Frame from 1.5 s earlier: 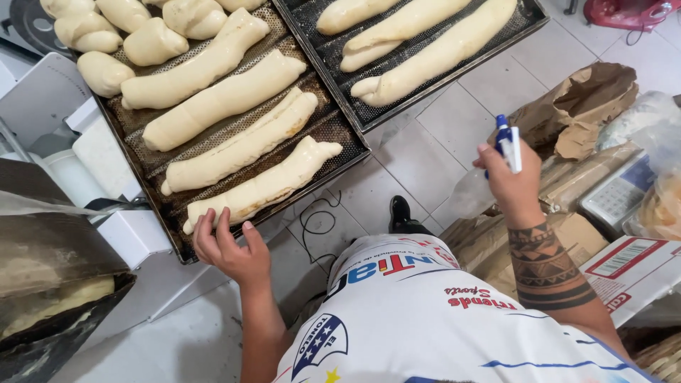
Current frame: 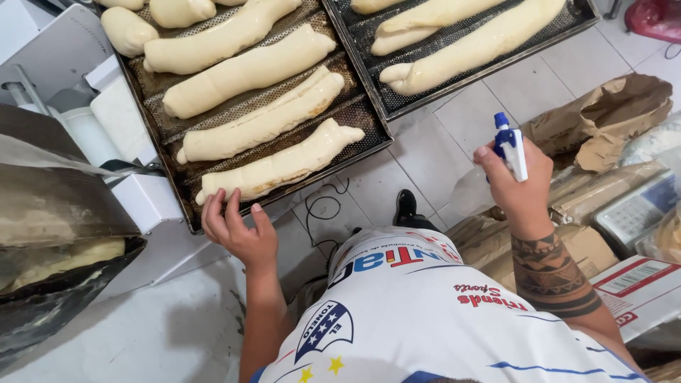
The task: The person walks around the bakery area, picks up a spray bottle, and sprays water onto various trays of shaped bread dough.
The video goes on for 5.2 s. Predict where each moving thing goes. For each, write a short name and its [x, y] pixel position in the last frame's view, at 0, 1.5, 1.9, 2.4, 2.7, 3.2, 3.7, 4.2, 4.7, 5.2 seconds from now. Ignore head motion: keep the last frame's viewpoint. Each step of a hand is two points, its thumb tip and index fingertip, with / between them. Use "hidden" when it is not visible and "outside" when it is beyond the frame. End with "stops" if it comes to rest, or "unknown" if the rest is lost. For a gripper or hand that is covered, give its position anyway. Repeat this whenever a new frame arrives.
clear spray bottle with blue and white trigger: [494, 172] [390, 204] [369, 219] [333, 231] [384, 190] [511, 103] [594, 9] outside outside outside
left hand: [250, 204]/[238, 191] [243, 251]/[231, 240] [258, 253]/[243, 243] [361, 250]/[334, 209] [405, 214]/[378, 177] [549, 124]/[517, 84] [664, 13]/outside outside outside outside
right hand: [474, 149]/[480, 150] [367, 198]/[375, 201] [353, 225]/[344, 211] [320, 245]/[299, 225] [387, 213]/[358, 163] [520, 151]/[507, 103] [582, 72]/[575, 17] outside outside outside

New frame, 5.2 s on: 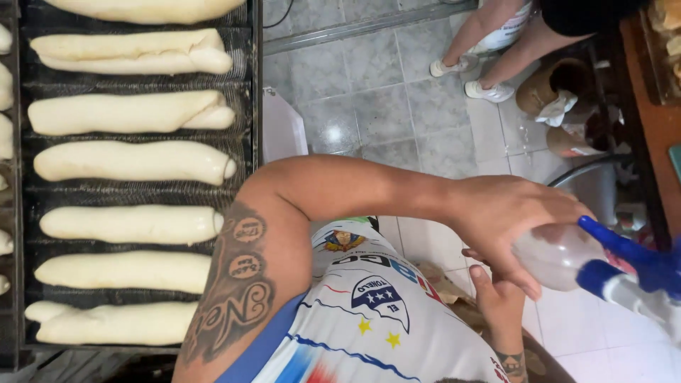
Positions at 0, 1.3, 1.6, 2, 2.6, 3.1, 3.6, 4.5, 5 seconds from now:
clear spray bottle with blue and white trigger: [596, 271] outside outside outside outside outside outside outside outside
left hand: [537, 293]/[596, 229] outside outside outside outside outside outside outside unknown
right hand: [476, 264]/[473, 254] outside outside outside outside outside outside outside outside

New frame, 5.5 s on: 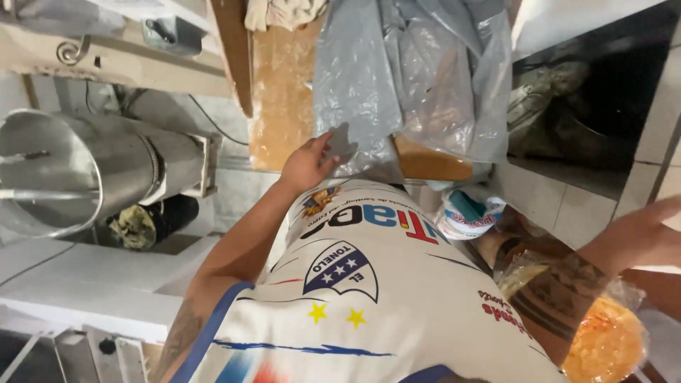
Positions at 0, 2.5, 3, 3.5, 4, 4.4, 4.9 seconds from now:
gray translucent plastic sheet: [410, 80] hidden [415, 157] [320, 216] hidden hidden hidden
left hand: [337, 157]/[331, 131] [253, 202]/[256, 202] [242, 199]/[245, 198] [236, 254]/[244, 252] [180, 250]/[191, 247] [171, 241]/[181, 241] [147, 213]/[160, 214]

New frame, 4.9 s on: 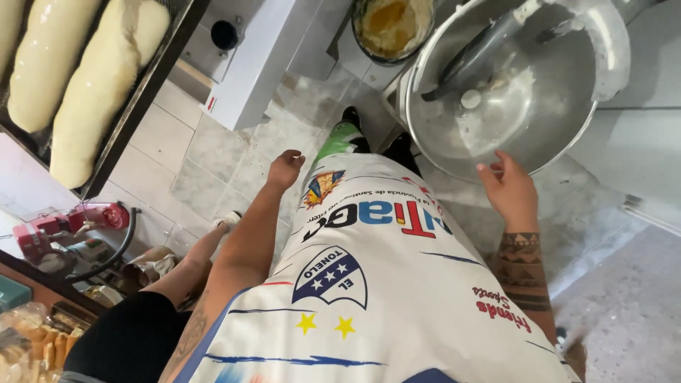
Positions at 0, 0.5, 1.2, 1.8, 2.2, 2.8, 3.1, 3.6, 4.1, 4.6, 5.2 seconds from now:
black perforated tray of long dough loaves: [75, 85] [75, 85] [75, 85] [75, 85] [163, 25] [54, 152] [37, 250] [70, 168] [121, 42] [69, 12] outside
left hand: [301, 158]/[298, 156] [301, 112]/[296, 110] [292, 116]/[291, 119] [64, 199]/[85, 185] [15, 129]/[48, 131] [16, 261]/[31, 259] outside [44, 272]/[55, 267] [63, 165]/[73, 163] [39, 152]/[63, 151] [132, 184]/[151, 175]
right hand: [478, 165]/[497, 154] [474, 61]/[495, 50] [397, 62]/[407, 40] [298, 48]/[292, 42] outside/[200, 4] [94, 110]/[109, 100] [68, 161]/[76, 153] [122, 111]/[128, 92] [216, 53]/[204, 25] [228, 34]/[216, 3] [260, 29]/[284, 19]

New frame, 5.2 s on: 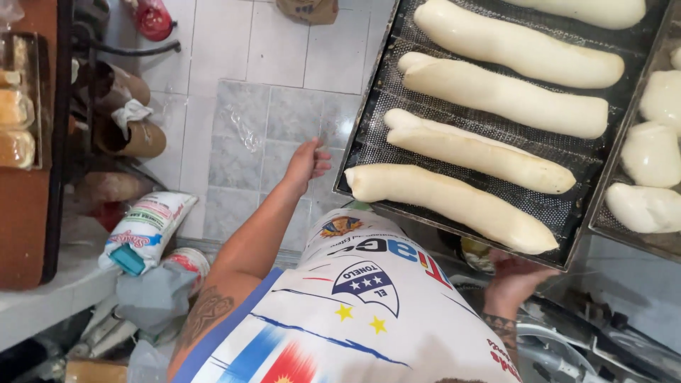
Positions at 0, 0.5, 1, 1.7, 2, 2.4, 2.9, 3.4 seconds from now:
black perforated tray of long dough loaves: [505, 106] [472, 149] [472, 149] hidden hidden hidden hidden hidden
left hand: [315, 141]/[323, 146] [261, 271]/[255, 276] [208, 245]/[211, 245] [187, 236]/[196, 242] [160, 186]/[170, 194] [111, 167]/[117, 178] [1, 152]/[30, 168] outside/[30, 165]
right hand: [554, 276]/[539, 257] [441, 248]/[441, 257] [361, 222]/[365, 213] [273, 120]/[286, 121] [261, 68]/[278, 68] [148, 13]/[164, 15] [9, 14]/[27, 11] [4, 29]/[25, 33]

